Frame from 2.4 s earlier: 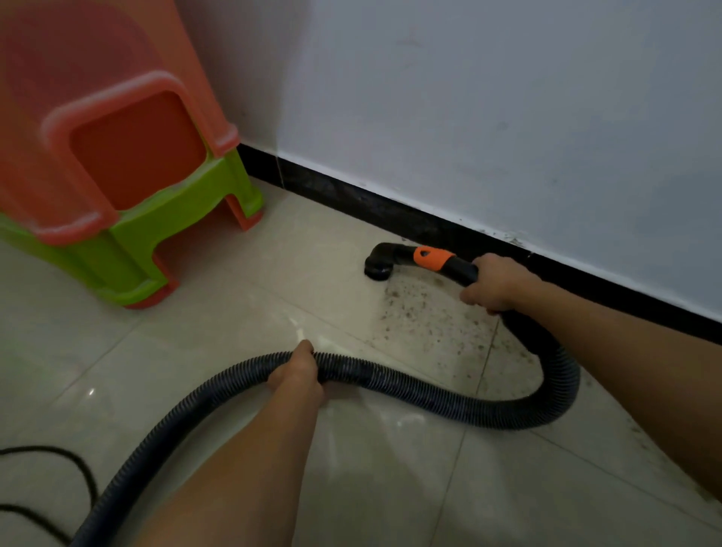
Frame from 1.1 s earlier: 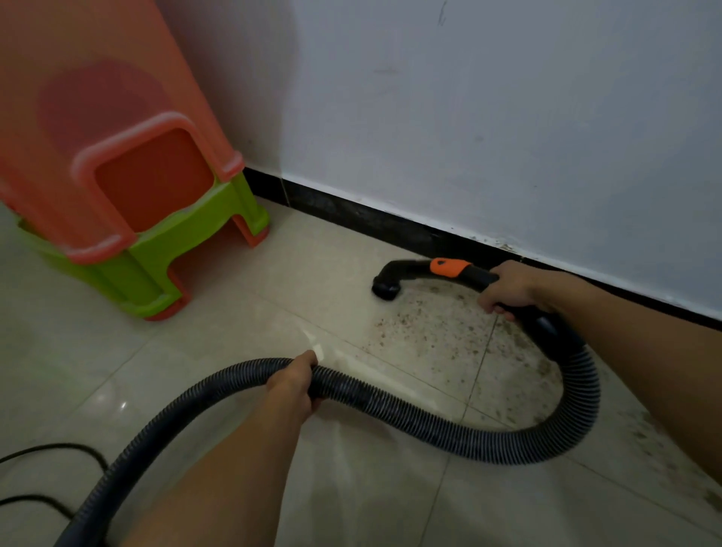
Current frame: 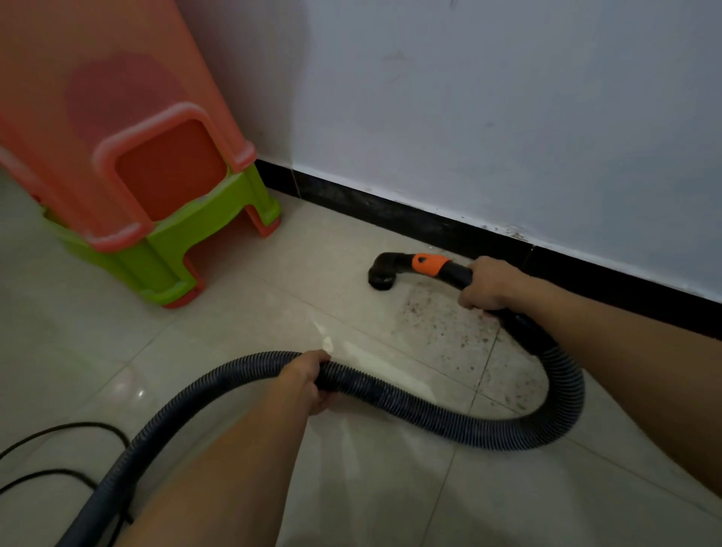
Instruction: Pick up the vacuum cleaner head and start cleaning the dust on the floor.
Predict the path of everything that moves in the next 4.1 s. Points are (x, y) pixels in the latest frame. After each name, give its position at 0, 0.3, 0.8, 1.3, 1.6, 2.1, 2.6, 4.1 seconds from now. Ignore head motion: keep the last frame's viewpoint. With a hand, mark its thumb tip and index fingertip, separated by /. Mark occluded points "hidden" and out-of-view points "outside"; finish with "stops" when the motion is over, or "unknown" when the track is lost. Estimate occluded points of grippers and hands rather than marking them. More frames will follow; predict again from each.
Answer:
black vacuum hose with orange-banded handle and round brush head: (430, 265) (399, 269) (444, 244) (440, 242) (500, 243) (514, 262) (498, 276) (510, 267)
left hand: (340, 360)/(335, 374) (315, 370)/(309, 383) (348, 337)/(347, 348) (359, 334)/(356, 345) (369, 358)/(364, 369) (331, 358)/(323, 369) (343, 395)/(335, 406) (379, 348)/(343, 376)
right hand: (463, 305)/(467, 291) (435, 310)/(435, 298) (479, 270)/(483, 260) (479, 267)/(484, 255) (532, 287)/(551, 276) (524, 305)/(542, 305) (519, 318)/(530, 312) (524, 296)/(541, 287)

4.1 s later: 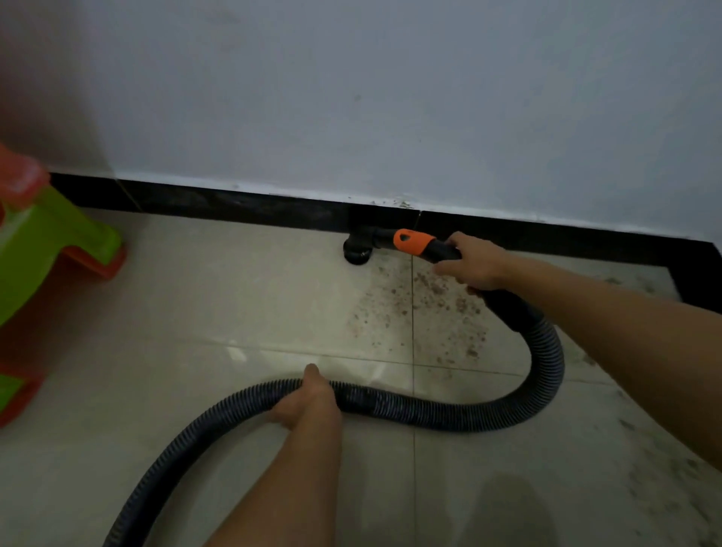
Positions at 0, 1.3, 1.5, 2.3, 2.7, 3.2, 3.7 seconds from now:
black vacuum hose with orange-banded handle and round brush head: (413, 242) (499, 227) (461, 254) (476, 260) (484, 264) (445, 292) (474, 285)
left hand: (312, 364)/(282, 408) (380, 377)/(361, 396) (356, 386)/(339, 408) (348, 388)/(333, 407) (343, 396)/(325, 412) (343, 400)/(326, 417) (353, 404)/(343, 417)
right hand: (434, 268)/(443, 254) (518, 260)/(539, 245) (477, 282)/(490, 265) (493, 289)/(501, 272) (495, 298)/(501, 290) (476, 329)/(478, 314) (507, 318)/(509, 311)

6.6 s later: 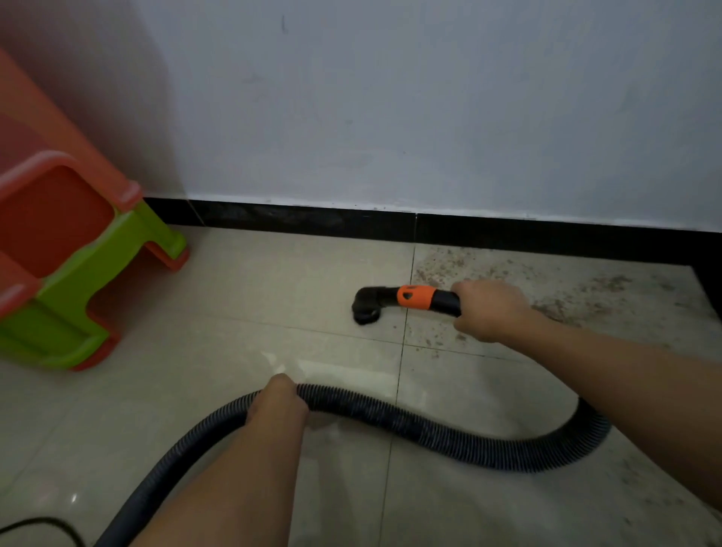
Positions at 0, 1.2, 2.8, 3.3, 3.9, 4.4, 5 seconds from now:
black vacuum hose with orange-banded handle and round brush head: (416, 297) (481, 255) (498, 272) (524, 274) (525, 269) (560, 279) (547, 311)
left hand: (292, 378)/(290, 385) (317, 366)/(306, 381) (370, 369)/(362, 380) (369, 373)/(359, 383) (374, 365)/(366, 377) (383, 371)/(372, 384) (393, 376)/(385, 384)
right hand: (459, 314)/(456, 303) (513, 293)/(521, 284) (540, 304)/(544, 290) (578, 310)/(578, 305) (563, 299)/(569, 283) (618, 321)/(620, 317) (618, 355)/(614, 348)

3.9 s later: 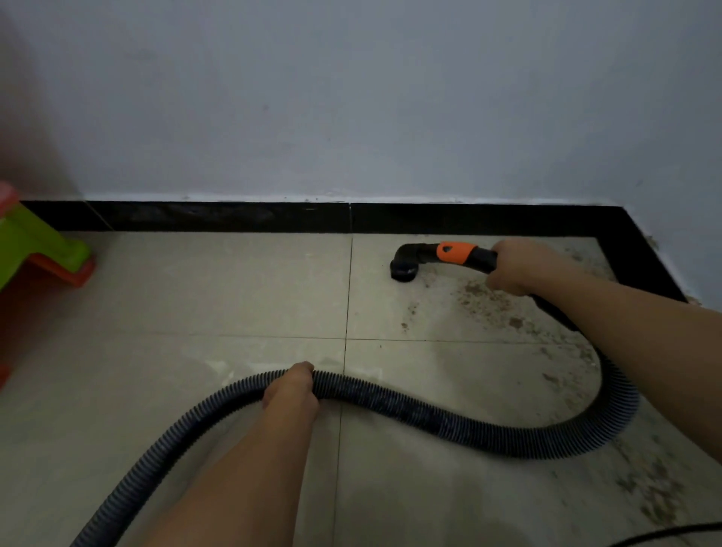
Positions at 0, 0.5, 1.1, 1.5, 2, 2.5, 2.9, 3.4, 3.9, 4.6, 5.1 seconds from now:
black vacuum hose with orange-banded handle and round brush head: (455, 253) (486, 261) (476, 292) (456, 259) (430, 250) (330, 238) (400, 265) (480, 280) (558, 218) (455, 303) (398, 333)
left hand: (316, 365)/(310, 378) (327, 369)/(317, 383) (337, 374)/(330, 383) (314, 366)/(302, 382) (281, 376)/(266, 391) (274, 384)/(247, 409) (290, 398)/(263, 430) (326, 473)/(331, 478) (427, 163)/(423, 204) (343, 197)/(328, 211) (341, 247)/(333, 250)
right hand: (489, 279)/(494, 264) (537, 296)/(539, 291) (538, 328)/(534, 322) (489, 291)/(496, 278) (457, 289)/(467, 276) (357, 269)/(360, 249) (419, 300)/(431, 287) (523, 348)/(534, 322) (680, 279)/(662, 254) (460, 341)/(488, 335) (390, 370)/(411, 372)

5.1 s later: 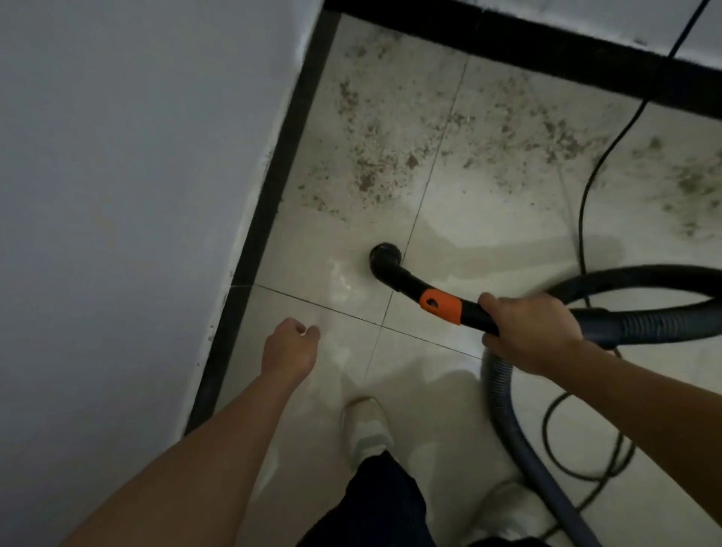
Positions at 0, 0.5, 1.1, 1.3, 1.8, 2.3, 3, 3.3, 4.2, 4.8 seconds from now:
black vacuum hose with orange-banded handle and round brush head: (441, 306) (413, 269) (387, 269) (380, 238) (360, 256) (337, 267) (342, 252) (351, 205) (371, 250) (459, 295)
left hand: (312, 325)/(303, 329) (316, 290)/(302, 280) (314, 314)/(293, 295) (314, 315)/(296, 296) (316, 316)/(297, 296) (315, 317)/(298, 298) (315, 316)/(297, 297) (315, 317)/(298, 299) (317, 314)/(299, 297) (325, 271)/(307, 255)
right hand: (481, 329)/(486, 312) (446, 285)/(454, 271) (421, 282)/(426, 268) (410, 257)/(417, 245) (397, 265)/(398, 252) (375, 269)/(372, 254) (382, 255)/(379, 240) (389, 214)/(390, 203) (404, 267)/(409, 254) (479, 323)/(493, 313)

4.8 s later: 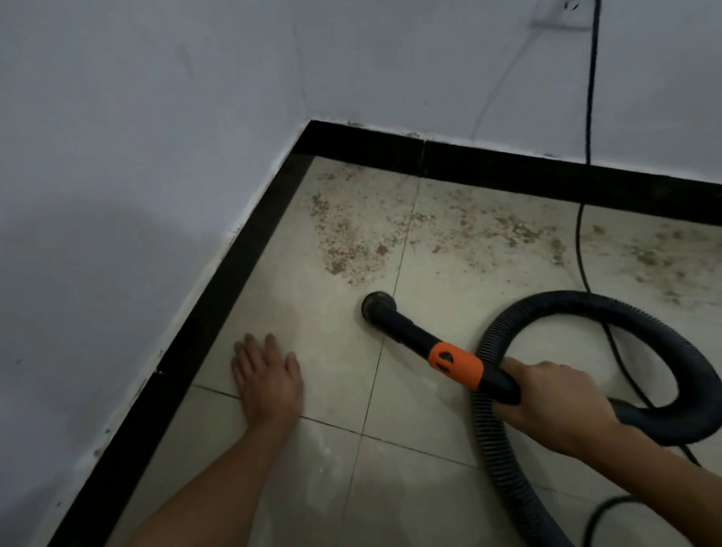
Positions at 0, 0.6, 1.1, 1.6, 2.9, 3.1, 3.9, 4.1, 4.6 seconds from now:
black vacuum hose with orange-banded handle and round brush head: (456, 365) (411, 328) (381, 314) (364, 274) (397, 316) (452, 380) (422, 312) (440, 280) (394, 301)
left hand: (287, 361)/(268, 345) (288, 356)/(268, 345) (287, 356)/(266, 344) (287, 356)/(267, 345) (287, 357)/(267, 345) (288, 359)/(267, 346) (309, 335)/(290, 323) stops
right hand: (489, 399)/(504, 384) (440, 364)/(453, 352) (413, 343)/(423, 331) (388, 308)/(399, 296) (418, 357)/(431, 351) (479, 426)/(496, 413) (444, 345)/(456, 336) (451, 317)/(463, 308) (411, 337)/(426, 324)

